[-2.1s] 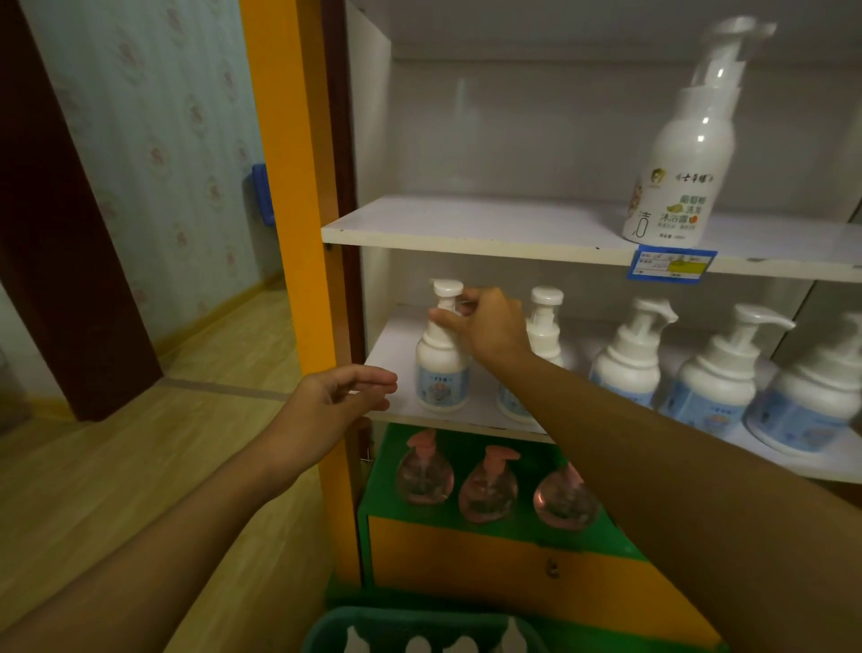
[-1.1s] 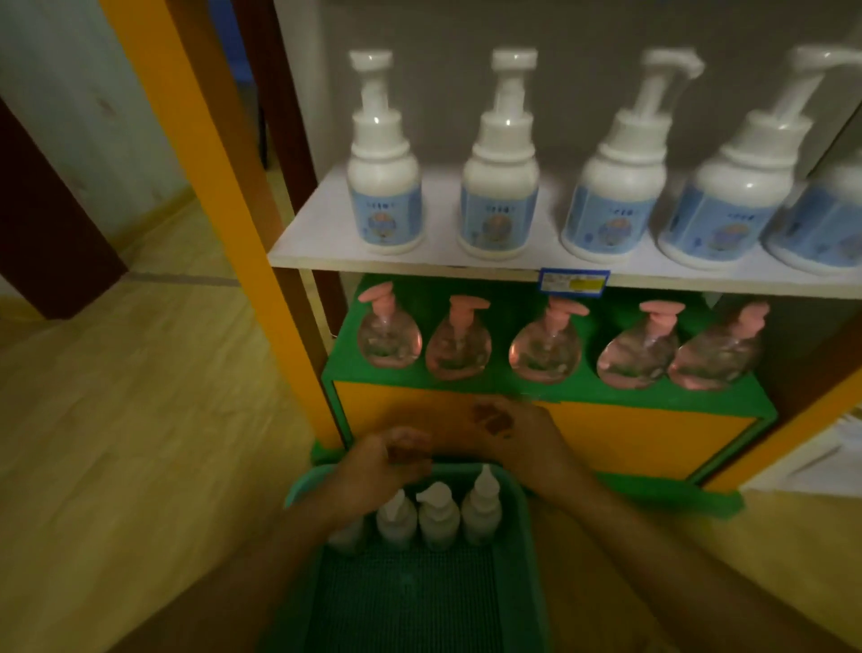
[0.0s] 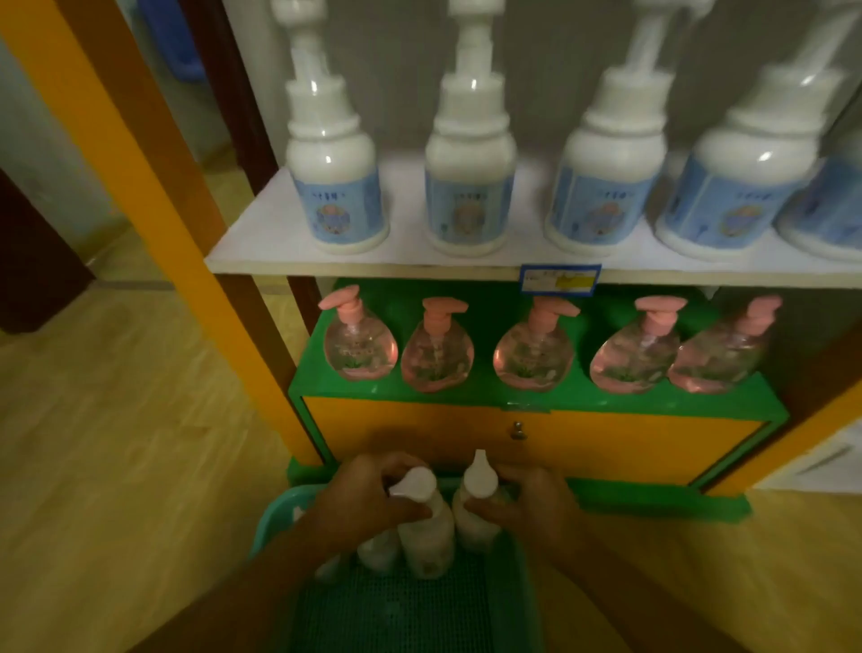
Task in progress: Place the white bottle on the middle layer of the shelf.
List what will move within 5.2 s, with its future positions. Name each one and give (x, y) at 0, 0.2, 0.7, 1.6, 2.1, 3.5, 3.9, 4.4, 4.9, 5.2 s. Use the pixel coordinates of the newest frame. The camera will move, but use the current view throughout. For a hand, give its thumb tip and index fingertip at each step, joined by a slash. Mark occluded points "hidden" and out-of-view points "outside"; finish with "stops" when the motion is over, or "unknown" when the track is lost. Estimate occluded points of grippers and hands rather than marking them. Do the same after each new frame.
tall white pump bottle: (477, 508) (506, 466) hidden hidden outside outside stops
tall white pump bottle: (424, 528) (422, 478) (481, 268) hidden hidden hidden hidden hidden outside outside
left hand: (432, 506)/(435, 471) (427, 442)/(430, 393) (448, 151)/(468, 33) unknown
right hand: (463, 503)/(467, 470) (483, 445)/(480, 406) (610, 179)/(631, 105) unknown

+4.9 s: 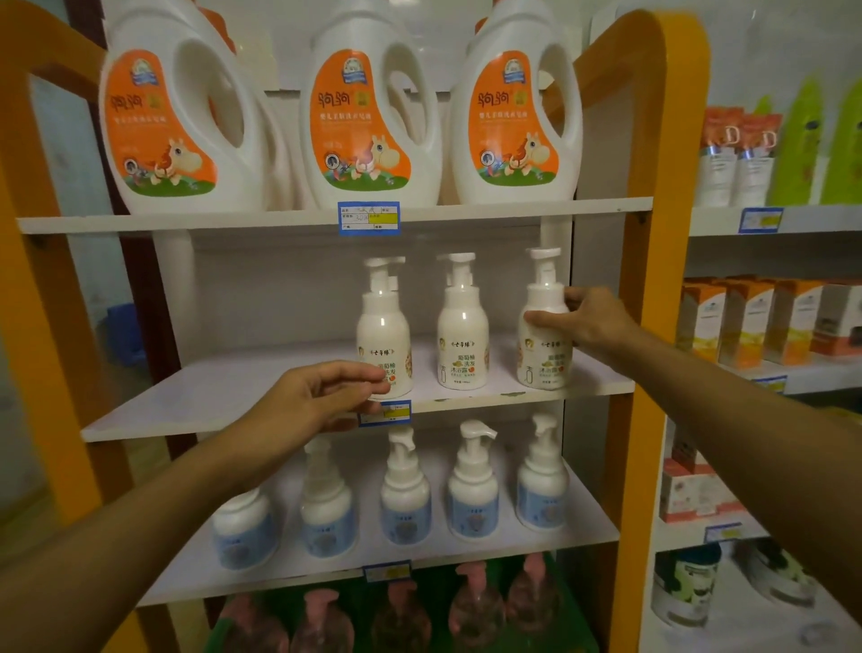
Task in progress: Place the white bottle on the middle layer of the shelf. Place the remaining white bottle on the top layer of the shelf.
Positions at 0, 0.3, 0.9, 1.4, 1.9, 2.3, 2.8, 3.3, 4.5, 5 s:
tall white pump bottle: hidden hidden hidden hidden outside outside outside outside (273, 347) (293, 349)
tall white pump bottle: hidden hidden hidden hidden outside outside outside outside (36, 547) (37, 563)
left hand: (370, 384)/(385, 370) (364, 392)/(381, 379) (367, 406)/(382, 392) (352, 404)/(365, 380) (246, 600)/(263, 576) outside outside outside (84, 451)/(110, 431) (79, 475)/(102, 445)
right hand: (527, 317)/(539, 299) (525, 312)/(547, 290) (530, 339)/(558, 315) (535, 307)/(548, 285) (260, 569)/(262, 548) outside outside outside (250, 293)/(279, 281) (263, 323)/(309, 284)

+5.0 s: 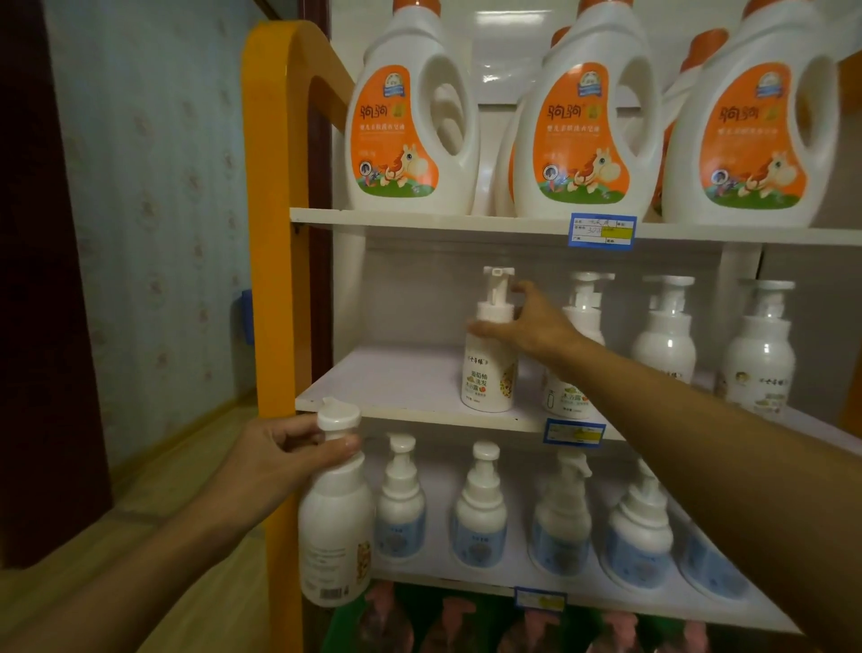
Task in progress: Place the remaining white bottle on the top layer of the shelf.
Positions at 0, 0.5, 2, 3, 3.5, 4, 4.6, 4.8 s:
tall white pump bottle: (335, 518) (346, 519) (380, 403) (403, 344) (403, 343) (411, 346) stops
left hand: (348, 442)/(359, 418) (357, 441)/(368, 422) (373, 343)/(379, 306) (287, 428)/(307, 416) (296, 430)/(315, 419) (308, 430)/(328, 419) stops
right hand: (469, 324)/(503, 290) (473, 361)/(501, 306) (368, 404)/(381, 357) (374, 338)/(411, 310) (381, 344)/(416, 306) (388, 336)/(416, 306) (387, 324)/(424, 283) (397, 328)/(414, 298)

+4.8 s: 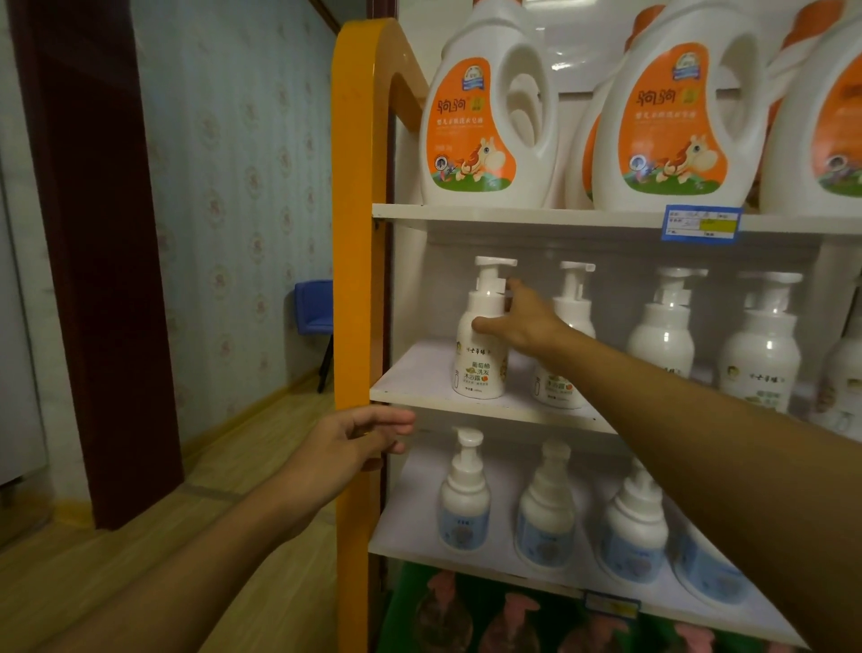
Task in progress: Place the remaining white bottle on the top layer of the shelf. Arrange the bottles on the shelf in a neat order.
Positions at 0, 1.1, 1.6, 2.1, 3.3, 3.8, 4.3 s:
left hand: (392, 423)/(415, 412) (473, 367)/(465, 329) (452, 377)/(472, 354) (455, 409)/(467, 399) (441, 542)/(443, 501) (427, 610)/(436, 596) (442, 645)/(439, 604)
right hand: (471, 323)/(486, 293) (512, 359)/(501, 346) (511, 368)/(494, 353) (520, 415)/(507, 404) (483, 532)/(485, 490) (487, 628)/(479, 613) outside/(451, 604)

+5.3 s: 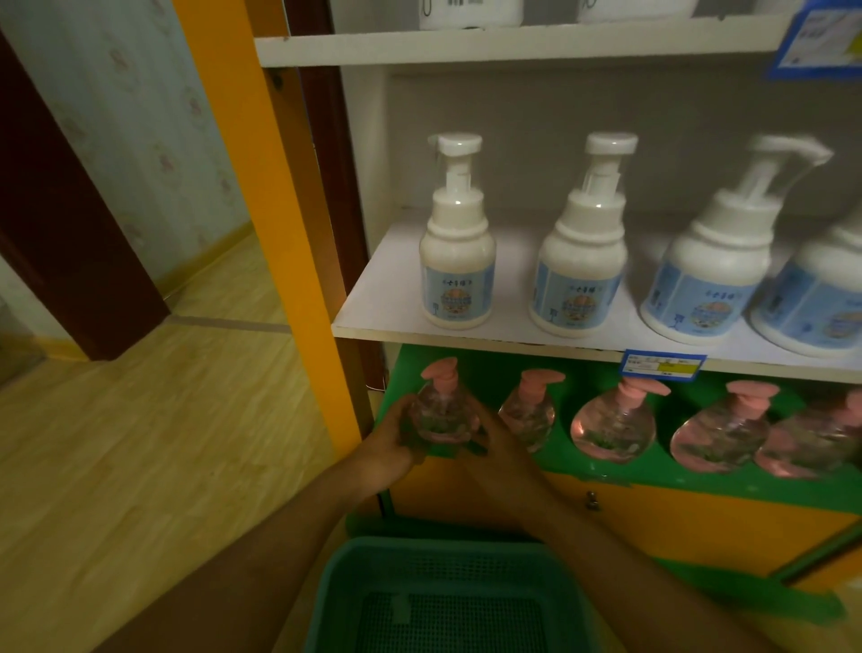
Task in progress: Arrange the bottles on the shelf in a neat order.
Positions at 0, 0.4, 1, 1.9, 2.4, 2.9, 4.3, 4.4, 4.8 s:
tall white pump bottle: (636, 8) (636, 8) (636, 8) outside outside stops
left hand: (423, 454)/(430, 396) (429, 448)/(445, 388) outside (569, 34)/outside (564, 88)/(580, 28) (551, 324)/(556, 256) (521, 445)/(533, 418) (523, 438)/(534, 414) (519, 441)/(519, 397)
right hand: (448, 445)/(448, 393) (463, 423)/(463, 385) outside outside outside (596, 296)/(605, 240) (565, 428)/(560, 392) (548, 421)/(543, 387) (551, 421)/(544, 396)

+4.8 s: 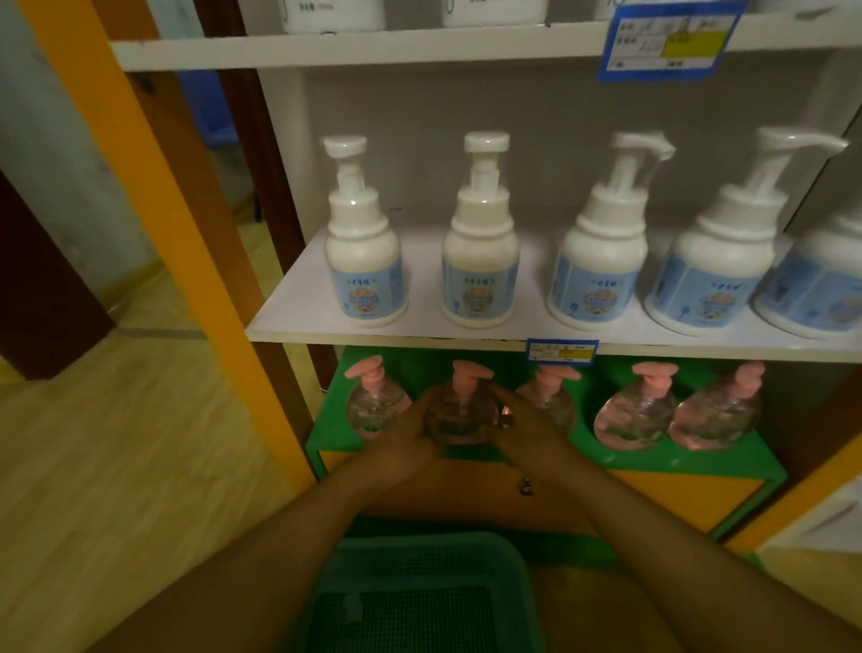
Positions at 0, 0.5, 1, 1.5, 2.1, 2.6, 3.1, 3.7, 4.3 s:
left hand: (447, 433)/(449, 391) (451, 440)/(454, 398) (449, 433)/(454, 392) (442, 426)/(450, 386) outside outside (646, 3)/outside (599, 109)/(635, 70) (578, 314)/(584, 237)
right hand: (474, 412)/(466, 388) (479, 417)/(469, 386) (474, 423)/(469, 389) (491, 415)/(481, 384) outside outside outside outside (620, 295)/(626, 242)

